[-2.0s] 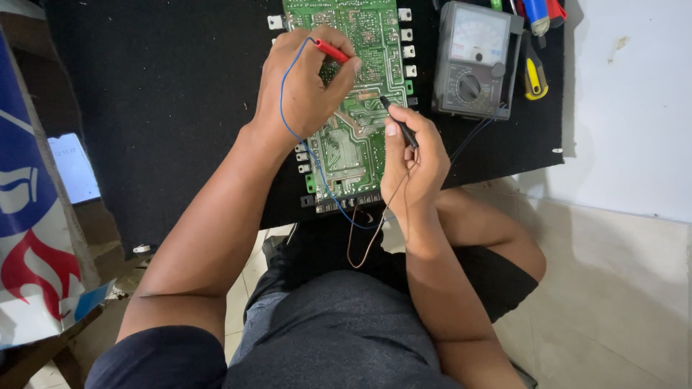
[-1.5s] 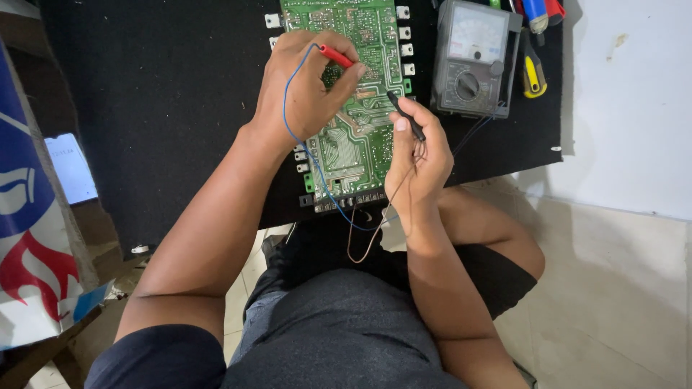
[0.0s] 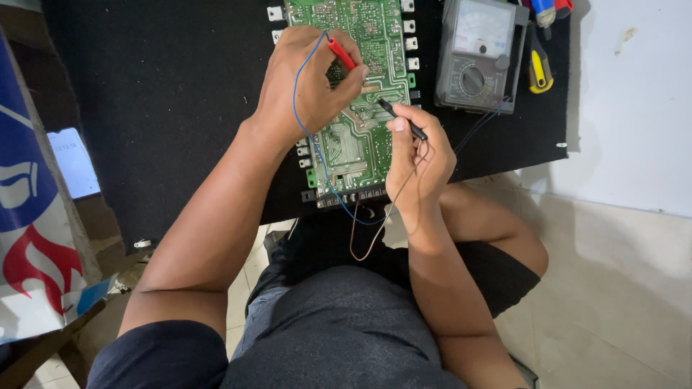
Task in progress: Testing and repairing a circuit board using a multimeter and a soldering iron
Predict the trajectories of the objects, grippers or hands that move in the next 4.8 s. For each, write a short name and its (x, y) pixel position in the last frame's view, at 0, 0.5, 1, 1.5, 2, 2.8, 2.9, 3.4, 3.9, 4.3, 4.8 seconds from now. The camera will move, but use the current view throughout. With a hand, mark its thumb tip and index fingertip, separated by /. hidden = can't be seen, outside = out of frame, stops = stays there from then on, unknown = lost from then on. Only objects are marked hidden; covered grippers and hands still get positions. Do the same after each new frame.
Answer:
black multimeter probe: (402, 119) (402, 118) (404, 119) (400, 119) (395, 118) (393, 116) (393, 116) (392, 113) (410, 121) (537, 387) outside
right hand: (397, 124)/(398, 110) (394, 125)/(396, 108) (398, 125)/(398, 109) (394, 125)/(394, 110) (387, 125)/(390, 107) (386, 125)/(389, 107) (385, 125)/(389, 107) (386, 121)/(389, 103) (400, 132)/(407, 114) outside outside

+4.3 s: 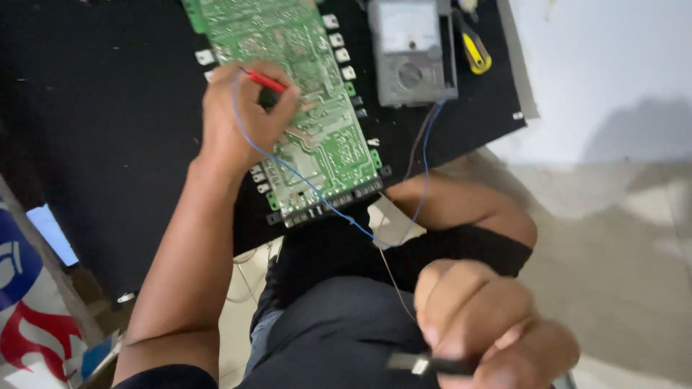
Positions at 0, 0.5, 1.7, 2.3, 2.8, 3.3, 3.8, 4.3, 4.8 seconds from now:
red multimeter probe: (267, 82) (266, 80) (255, 83) (256, 84) (262, 88) (268, 92) (258, 89) (263, 90) (286, 115)
black multimeter probe: (446, 366) (437, 376) (401, 122) (406, 117) (415, 110) (390, 112) (392, 114) (395, 118) (397, 118)
left hand: (290, 95)/(282, 90) (289, 90)/(283, 92) (279, 95)/(270, 90) (283, 94)/(273, 90) (292, 101)/(272, 114) (290, 96)/(278, 98) (283, 98)/(272, 99) (287, 98)/(276, 96) (313, 116)/(304, 111)
right hand: (488, 376)/(488, 377) (457, 380)/(456, 383) (388, 123)/(390, 115) (395, 120)/(394, 109) (390, 102)/(386, 97) (374, 119)/(376, 105) (374, 117)/(376, 105) (374, 121)/(379, 111) (387, 119)/(383, 98)

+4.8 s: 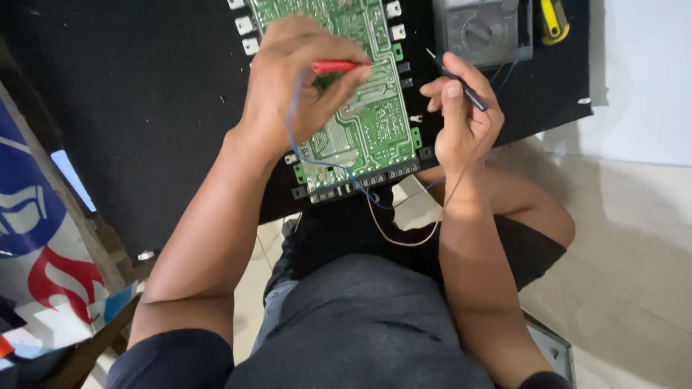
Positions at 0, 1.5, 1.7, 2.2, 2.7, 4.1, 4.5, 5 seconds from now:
red multimeter probe: (336, 67) (359, 85) (356, 85) (355, 85) (352, 75) (364, 77) (353, 80) (357, 82)
black multimeter probe: (462, 86) (448, 99) (448, 100) (447, 98) (447, 91) (455, 89) (445, 91) (450, 95)
left hand: (367, 72)/(359, 64) (373, 95)/(376, 82) (373, 95)/(375, 82) (371, 95)/(373, 83) (365, 91)/(370, 73) (379, 86)/(389, 74) (370, 87)/(380, 78) (374, 87)/(378, 80)
right hand: (450, 86)/(449, 60) (428, 94)/(431, 87) (428, 94)/(431, 87) (427, 94)/(430, 87) (430, 94)/(431, 82) (433, 86)/(429, 78) (428, 84)/(424, 80) (431, 90)/(432, 83)

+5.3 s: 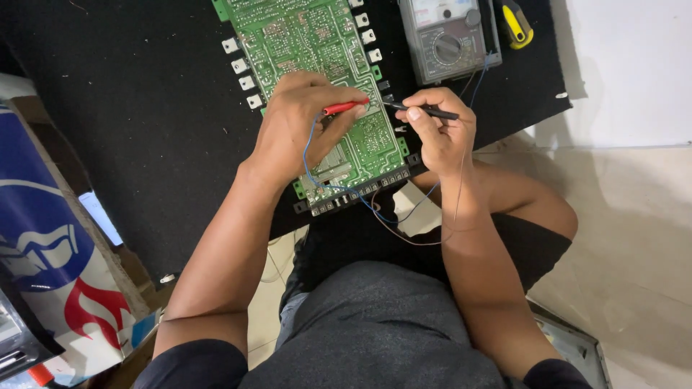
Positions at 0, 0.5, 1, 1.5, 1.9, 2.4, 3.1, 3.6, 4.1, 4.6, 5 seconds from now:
red multimeter probe: (343, 107) (345, 108) (343, 107) (342, 107) (343, 107) (343, 107) (344, 104) (342, 102) (295, 67) (156, 24) (150, 22)
left hand: (358, 113)/(361, 102) (360, 114)/(364, 101) (358, 112)/(362, 102) (356, 112)/(360, 102) (357, 110)/(362, 101) (357, 107)/(365, 102) (356, 105)/(364, 99) (354, 108)/(359, 98) (312, 64)/(315, 48) (166, 2)/outside (170, 1)/outside
right hand: (409, 111)/(410, 104) (400, 116)/(400, 109) (400, 116)/(400, 109) (400, 115)/(401, 108) (402, 113)/(401, 109) (403, 109)/(400, 108) (405, 107)/(402, 106) (414, 105)/(414, 102) (416, 104)/(421, 101) (418, 109)/(422, 98) (421, 105)/(421, 94)

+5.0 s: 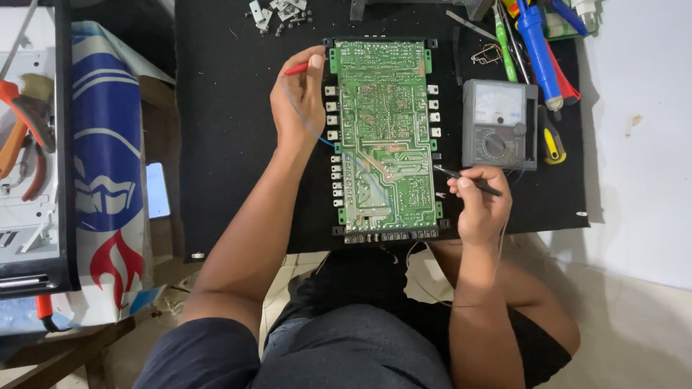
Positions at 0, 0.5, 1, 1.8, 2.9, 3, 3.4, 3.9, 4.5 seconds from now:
red multimeter probe: (297, 69) (289, 67) (291, 65) (296, 60) (312, 53) (317, 54) (316, 71) hidden hidden
black multimeter probe: (475, 184) (478, 176) (478, 177) (477, 176) (486, 179) (488, 180) (480, 184) (491, 172) (484, 186)
left hand: (319, 61)/(322, 53) (313, 59)/(314, 53) (314, 58)/(320, 57) (316, 59)/(322, 59) (332, 62)/(324, 48) (338, 63)/(322, 49) (333, 82)/(333, 73) (342, 108)/(338, 107) (323, 124)/(316, 131)
right hand: (464, 182)/(467, 174) (468, 175)/(470, 166) (469, 176)/(471, 169) (464, 177)/(465, 170) (475, 181)/(477, 168) (477, 181)/(479, 168) (473, 185)/(473, 176) (480, 168)/(478, 160) (471, 183)/(472, 175)

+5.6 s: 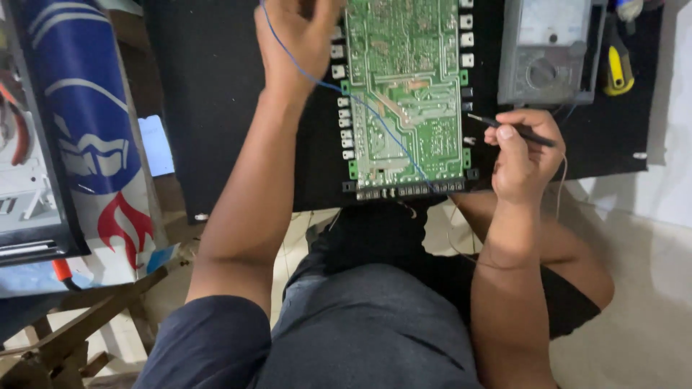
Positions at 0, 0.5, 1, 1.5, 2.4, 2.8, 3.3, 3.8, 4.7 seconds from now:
left hand: outside/(323, 16) outside outside (366, 2)/outside outside outside (366, 1)/outside stops
right hand: (506, 132)/(506, 123) (509, 133)/(509, 123) (510, 133)/(509, 120) (508, 131)/(507, 120) (508, 130)/(507, 119) (506, 132)/(506, 121) (512, 134)/(513, 123) (509, 137)/(511, 123) (488, 135)/(493, 123)

